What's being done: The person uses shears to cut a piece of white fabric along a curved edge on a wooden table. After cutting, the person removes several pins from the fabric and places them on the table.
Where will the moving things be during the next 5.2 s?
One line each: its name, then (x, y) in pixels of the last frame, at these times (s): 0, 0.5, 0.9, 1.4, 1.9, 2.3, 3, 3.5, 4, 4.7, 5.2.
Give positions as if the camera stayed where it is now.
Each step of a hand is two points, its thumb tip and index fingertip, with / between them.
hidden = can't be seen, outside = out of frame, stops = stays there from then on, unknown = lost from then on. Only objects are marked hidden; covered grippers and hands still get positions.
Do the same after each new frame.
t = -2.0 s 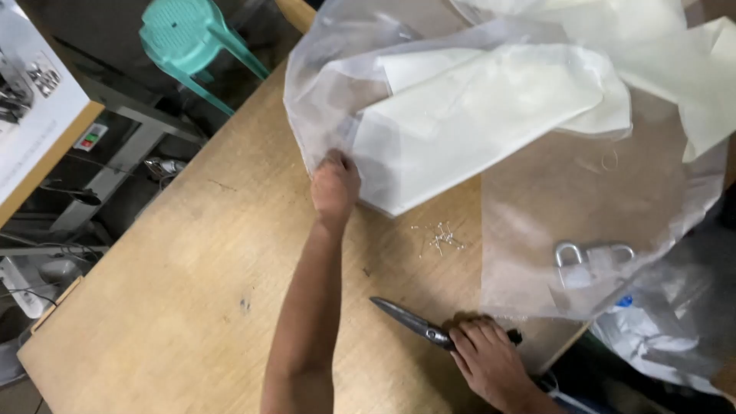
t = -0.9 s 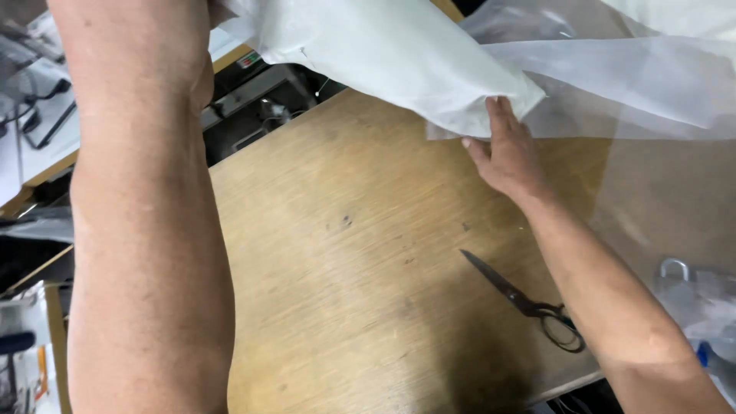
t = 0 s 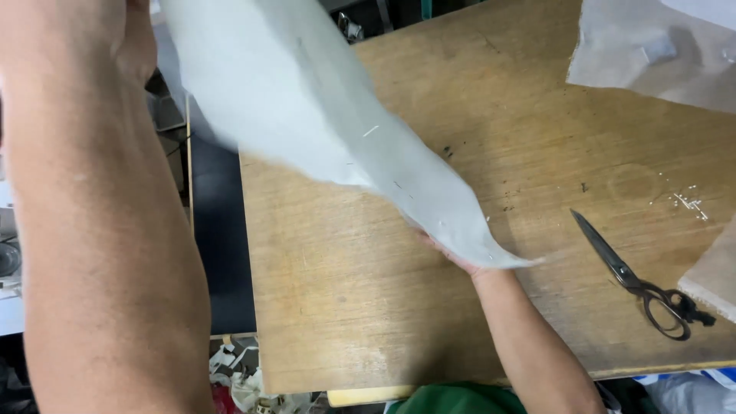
white pinned fabric panel: (311, 109) (318, 95) (401, 187) (394, 212) (388, 217) (397, 212) (394, 227) stops
black-handled shears: (627, 276) (627, 276) (627, 276) (627, 276) (627, 276) (619, 267) (576, 328) (459, 397) (430, 411) (479, 407) (478, 405)
left hand: (169, 21)/(176, 20) (89, 69)/(88, 62) (252, 255)/(253, 252) (267, 272)/(263, 271) (277, 270)/(263, 262) (491, 364)/(481, 332) (512, 411)/(514, 398) outside outside outside outside
right hand: (472, 189)/(430, 200) (514, 46)/(518, 40) (510, 225)/(510, 231) (494, 264)/(500, 261) (531, 297)/(533, 294) (608, 272)/(625, 258) (570, 311)/(563, 312) (482, 374)/(470, 363) (523, 361)/(517, 345) (516, 355)/(511, 340) (514, 359)/(509, 342)

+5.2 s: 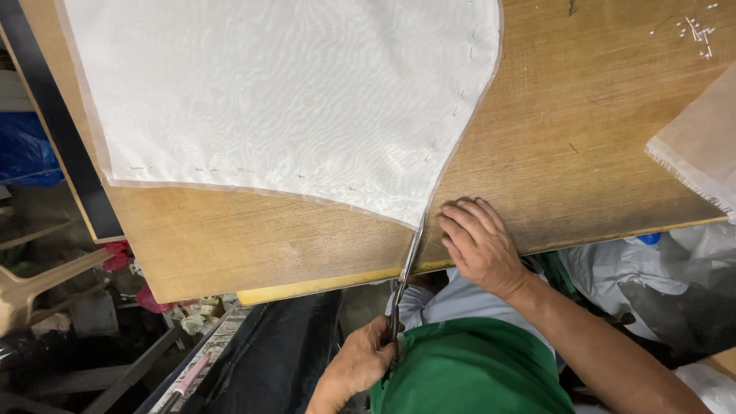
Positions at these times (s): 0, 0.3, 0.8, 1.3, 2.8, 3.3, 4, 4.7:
black-handled shears: (401, 285) (400, 283) (402, 278) (403, 271) (415, 237) (419, 224) (430, 204) (437, 192)
left hand: (390, 345)/(396, 342) (386, 346)/(397, 342) (393, 336)/(398, 330) (396, 326)/(402, 318) (399, 296)/(409, 295) (403, 281)/(409, 279) (411, 261)/(421, 262) (417, 251)/(425, 250)
right hand: (443, 237)/(439, 219) (436, 238)/(430, 224) (432, 230)/(428, 226) (438, 229)/(429, 226) (443, 227)/(432, 223) (446, 225)/(434, 220) (459, 188)/(458, 170) (473, 160)/(466, 151)

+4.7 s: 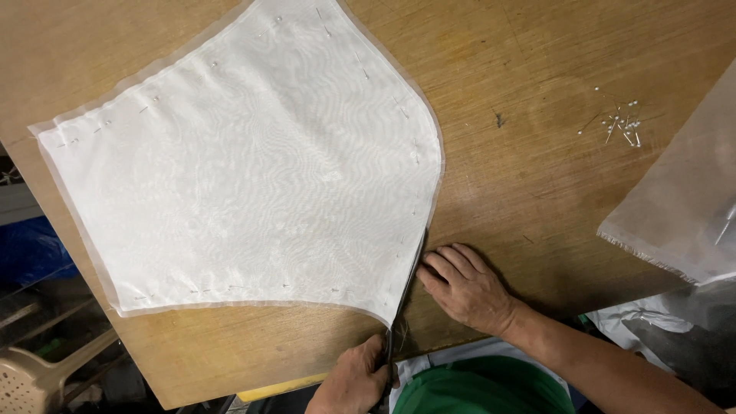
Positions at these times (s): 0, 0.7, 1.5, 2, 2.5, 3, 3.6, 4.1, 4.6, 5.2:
black-handled shears: (401, 301) (409, 287) (418, 269) (422, 261) (425, 256) (429, 250) (438, 244) (443, 234) (448, 232) (452, 229)
left hand: (386, 369)/(395, 364) (398, 357)/(409, 357) (411, 343)/(419, 346) (417, 331)/(429, 329) (429, 322)/(439, 314) (436, 318)/(444, 319) (448, 311)/(451, 312) (455, 302)/(457, 301) (460, 299)/(465, 301) (470, 300)/(479, 298)
right hand: (426, 277)/(419, 269) (435, 280)/(423, 271) (434, 283)/(425, 273) (436, 284)/(429, 275) (475, 218)/(470, 196) (451, 137)/(434, 118) (453, 133)/(432, 119) (457, 131)/(442, 106) stops

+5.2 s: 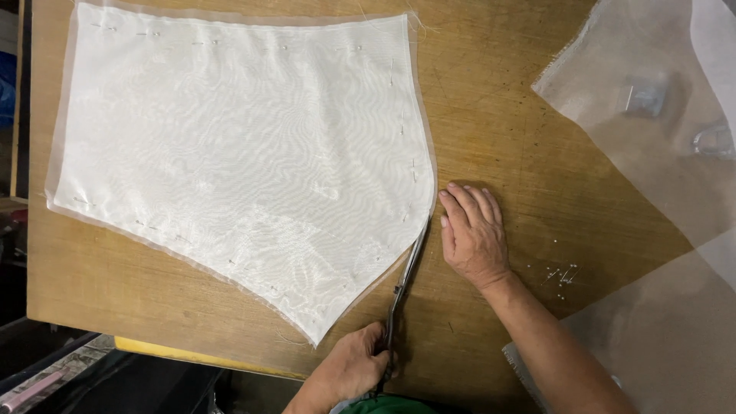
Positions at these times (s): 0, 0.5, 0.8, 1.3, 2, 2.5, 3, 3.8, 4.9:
black-handled shears: (399, 291) (402, 288) (409, 281) (415, 276) (423, 269) (432, 261) (440, 252) (447, 241) (449, 221)
left hand: (383, 357)/(391, 358) (388, 354)/(399, 357) (398, 348)/(399, 349) (410, 343)/(414, 343) (424, 335)/(432, 336) (437, 329)/(446, 326) (453, 317)/(460, 314) (464, 304)/(474, 299) (468, 286)/(479, 277)
right hand: (445, 219)/(442, 194) (446, 217)/(443, 192) (447, 217)/(443, 193) (449, 217)/(446, 191) (450, 217)/(449, 191) (467, 190)/(464, 165) (471, 181)/(469, 157) (472, 180)/(469, 157) (457, 177)/(444, 161)

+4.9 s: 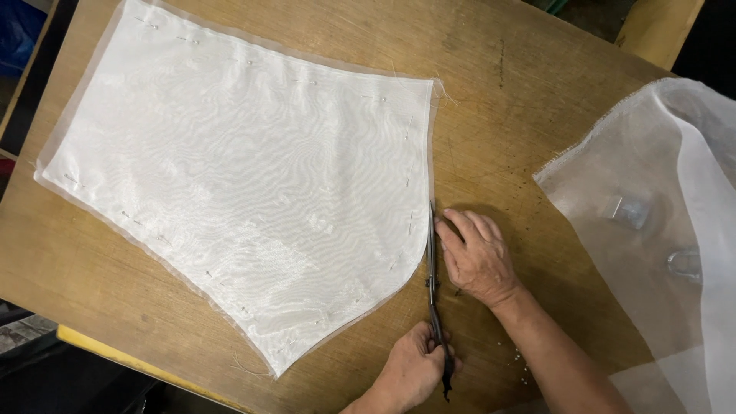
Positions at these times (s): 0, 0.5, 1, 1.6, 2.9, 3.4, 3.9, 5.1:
black-handled shears: (431, 282) (433, 276) (435, 269) (434, 256) (434, 220) (432, 206) (430, 195) (434, 160)
left hand: (437, 352)/(449, 344) (442, 343)/(453, 336) (448, 335)/(456, 330) (446, 321)/(454, 317) (446, 285)/(455, 282) (440, 271)/(454, 268) (435, 260)/(447, 261) (440, 223)/(447, 225)

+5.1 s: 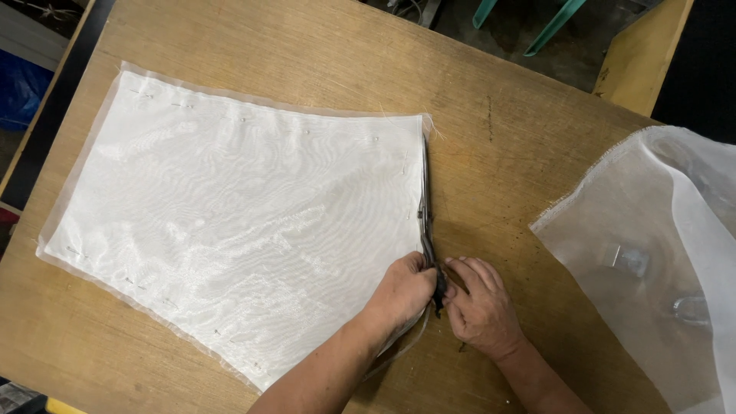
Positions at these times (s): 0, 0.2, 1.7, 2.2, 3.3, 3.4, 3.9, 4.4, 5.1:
white pinned fabric panel: (247, 224) (247, 224) (247, 224) (247, 224) (247, 224) (247, 224) (247, 224) (258, 232) (241, 257)
black-handled shears: (424, 215) (424, 210) (426, 285) (233, 400) outside outside (138, 401) (120, 389) (64, 336)
thin sheer fabric strip: (412, 339) (412, 339) (451, 262) (448, 320) hidden hidden hidden hidden hidden
left hand: (433, 279)/(441, 279) (433, 272)/(440, 274) (420, 361)/(426, 360) outside outside outside outside outside (70, 412)/(89, 380)
right hand: (453, 291)/(447, 272) (455, 292)/(442, 276) (447, 291)/(451, 277) (445, 335)/(450, 314) outside outside outside (271, 307)/(283, 253) (209, 329)/(245, 287)

